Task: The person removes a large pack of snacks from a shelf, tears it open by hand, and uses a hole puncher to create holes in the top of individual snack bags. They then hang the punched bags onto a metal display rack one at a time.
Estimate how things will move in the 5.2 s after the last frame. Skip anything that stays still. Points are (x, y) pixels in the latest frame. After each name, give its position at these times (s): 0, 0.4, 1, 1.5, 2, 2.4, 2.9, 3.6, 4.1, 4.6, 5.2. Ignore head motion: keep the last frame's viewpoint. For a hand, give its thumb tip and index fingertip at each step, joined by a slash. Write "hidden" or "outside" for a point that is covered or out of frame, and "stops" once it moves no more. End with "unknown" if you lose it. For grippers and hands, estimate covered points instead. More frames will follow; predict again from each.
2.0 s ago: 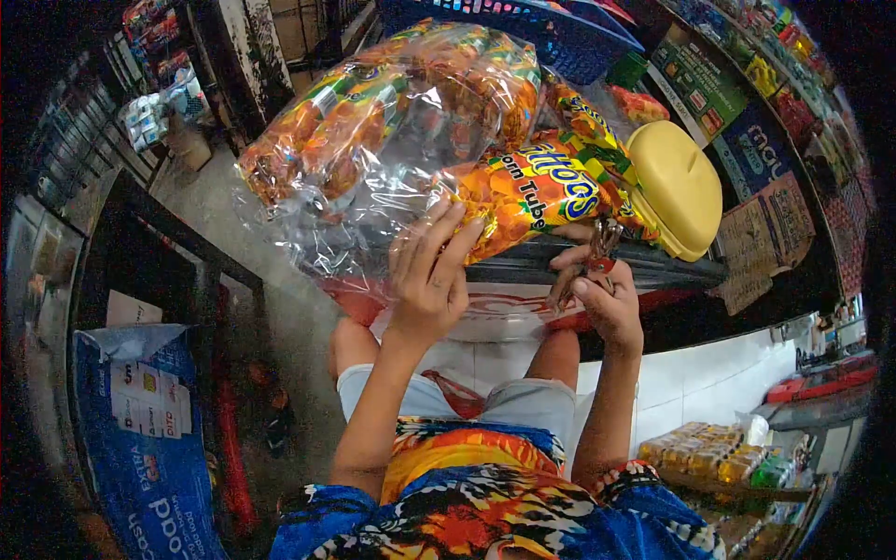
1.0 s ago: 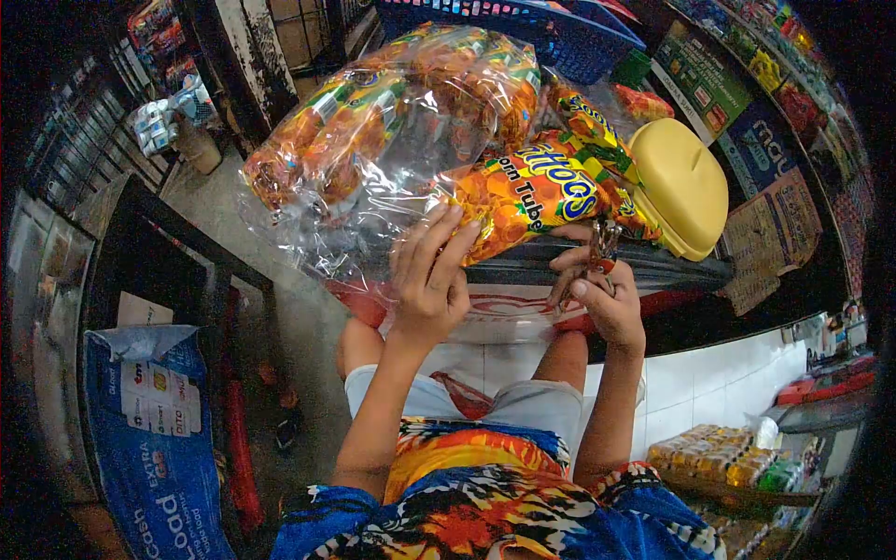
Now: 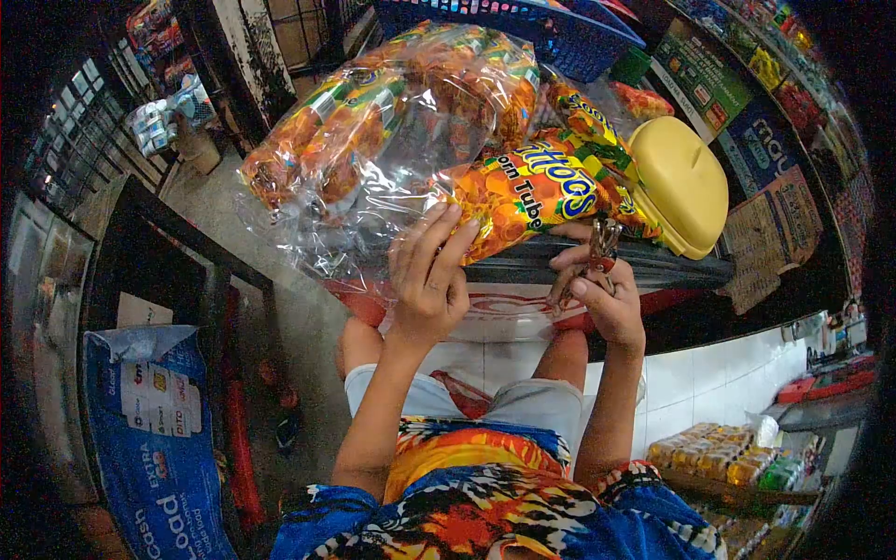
left hand: (448, 260)/(471, 221) (446, 259)/(471, 220) (444, 260)/(471, 220) (448, 259)/(472, 221) (448, 259)/(471, 221) (446, 260)/(472, 221) (446, 261)/(473, 221) (444, 262)/(470, 222) (447, 263)/(472, 223) (446, 262)/(472, 221) (501, 251)/(478, 188)

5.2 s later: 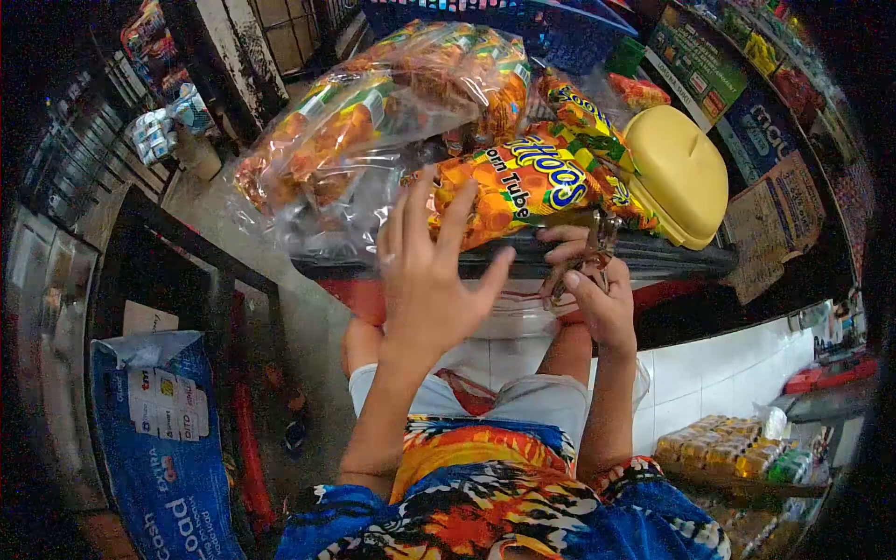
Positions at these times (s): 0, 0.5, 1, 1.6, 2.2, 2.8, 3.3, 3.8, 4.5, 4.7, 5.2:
metal hole puncher: (598, 249) (590, 278) (620, 269) (684, 299) (648, 284) (637, 312) (566, 354) (564, 346) stops
orange Tattoos corn snack bag: (514, 185) (551, 208) (561, 225) (545, 356) (517, 247) (539, 226) (534, 224) stops
left hand: (492, 247)/(465, 184) (507, 261)/(515, 210) (513, 343)/(504, 305) (498, 352)/(504, 307) (497, 269)/(452, 208) (533, 311)/(534, 247) (538, 315)/(526, 242) (531, 318)/(535, 250) (534, 324)/(539, 255) (534, 322)/(537, 253) (529, 317)/(539, 254)
right hand: (568, 279)/(553, 258) (562, 296)/(554, 266) (574, 273)/(583, 250) (684, 310)/(651, 286) (596, 298)/(606, 266) (611, 322)/(603, 292) (547, 366)/(554, 373) (543, 351)/(556, 359) (534, 347)/(541, 354) stops

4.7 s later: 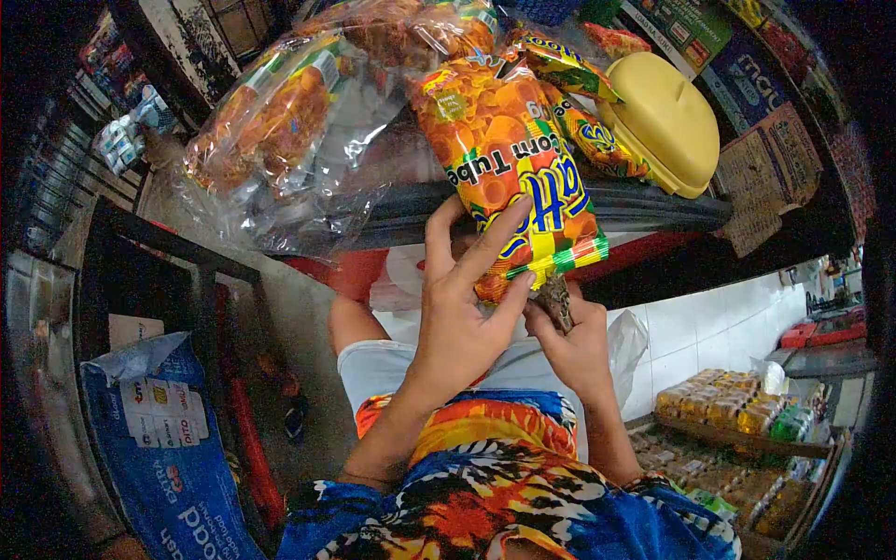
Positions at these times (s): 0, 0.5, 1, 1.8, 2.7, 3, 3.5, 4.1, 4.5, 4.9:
metal hole puncher: (556, 302) (556, 300) (554, 297) (565, 301) (557, 300) (557, 297) (553, 303) (554, 326) (555, 327) (526, 331)
orange Tattoos corn snack bag: (508, 174) (504, 172) (504, 172) (511, 173) (502, 171) (501, 172) (510, 172) (571, 96) (581, 35) (581, 35)
orange Tattoos corn snack bag: (291, 113) (291, 113) (291, 113) (291, 113) (291, 113) (291, 113) (291, 113) (291, 113) (291, 113) (304, 100)
left hand: (520, 283)/(517, 204) (514, 278)/(519, 205) (513, 280)/(513, 204) (521, 279)/(520, 205) (518, 284)/(505, 204) (514, 280)/(506, 204) (517, 280)/(508, 205) (575, 189)/(564, 97) (547, 140)/(520, 77) (315, 121)/(294, 72)
right hand: (528, 308)/(534, 313) (528, 307)/(533, 315) (530, 303)/(536, 308) (534, 303)/(536, 310) (531, 306)/(541, 315) (532, 301)/(540, 311) (522, 306)/(532, 308) (540, 333)/(551, 327) (541, 332)/(552, 330) (515, 334)/(525, 328)

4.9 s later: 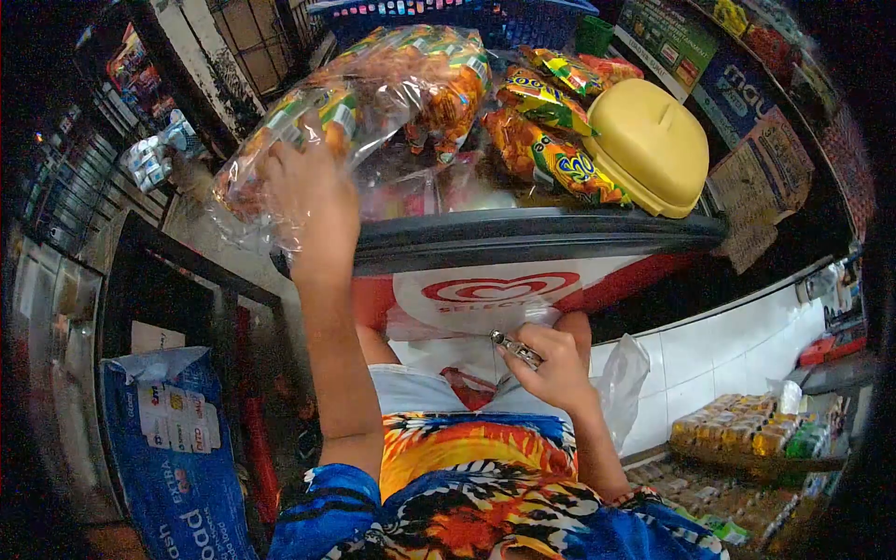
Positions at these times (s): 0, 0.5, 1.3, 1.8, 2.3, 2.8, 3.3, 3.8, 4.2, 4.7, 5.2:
metal hole puncher: (517, 350) (553, 308) (603, 247) (618, 307) (765, 334) (612, 272) (642, 238) (580, 330) (569, 309) stops
orange Tattoos corn snack bag: (319, 143) (370, 140) (511, 322) (534, 349) (563, 251) (518, 215) (538, 190) (545, 178) (541, 175) (540, 180) (538, 181)
left hand: (327, 162)/(309, 120) (399, 196)/(414, 179) (515, 440)/(516, 430) (545, 376)/(550, 343) (499, 239)/(503, 247) (518, 298)/(500, 263) (522, 294)/(537, 255) (550, 274)/(548, 233) (540, 276)/(544, 233) (545, 283)/(551, 240) (546, 281)/(547, 240)
right hand: (506, 353)/(516, 348) (516, 328)/(520, 324) (565, 289)/(564, 246) (559, 324)/(565, 311) (734, 307)/(715, 304) (577, 286)/(578, 272) (602, 243)/(605, 240) (574, 332)/(562, 318) (558, 319)/(563, 317) (550, 306)/(560, 301) (549, 310)/(556, 302)

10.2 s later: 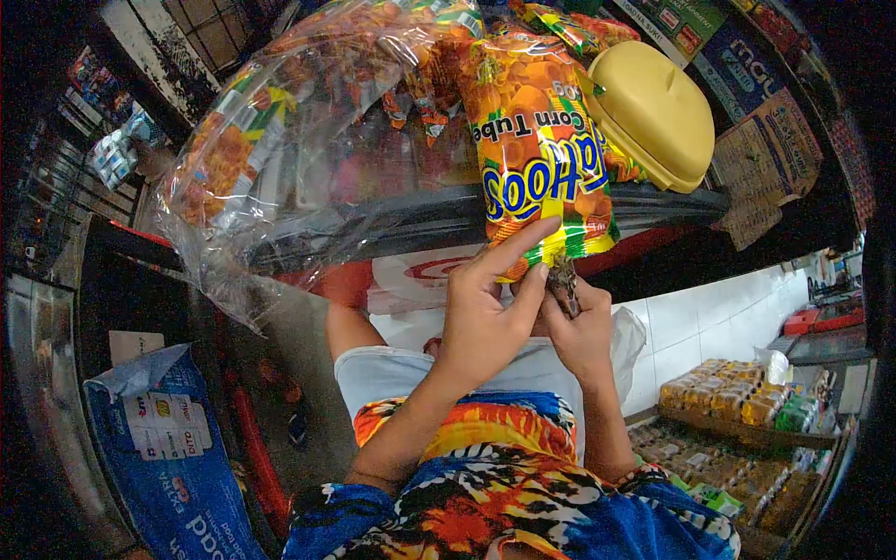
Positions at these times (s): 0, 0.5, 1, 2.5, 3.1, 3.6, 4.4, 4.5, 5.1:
metal hole puncher: (563, 287) (558, 286) (554, 289) (537, 308) (543, 302) (556, 312) (561, 308) stops
orange Tattoos corn snack bag: (536, 151) (537, 151) (536, 148) (620, 218) (554, 155) (542, 168) stops
left hand: (542, 270)/(547, 221) (538, 271)/(547, 225) (536, 269)/(546, 226) (509, 269)/(513, 269) (523, 270)/(539, 251) (535, 286)/(547, 249) (536, 294)/(549, 256) (538, 293)/(551, 254) (542, 290)/(552, 250)
right hand: (538, 290)/(542, 288) (534, 293)/(540, 295) (529, 291)/(533, 296) (514, 305)/(513, 286) (518, 309)/(521, 302) (532, 318)/(536, 320) (536, 314)/(538, 314) (537, 313)/(538, 313) (532, 312)/(532, 321)

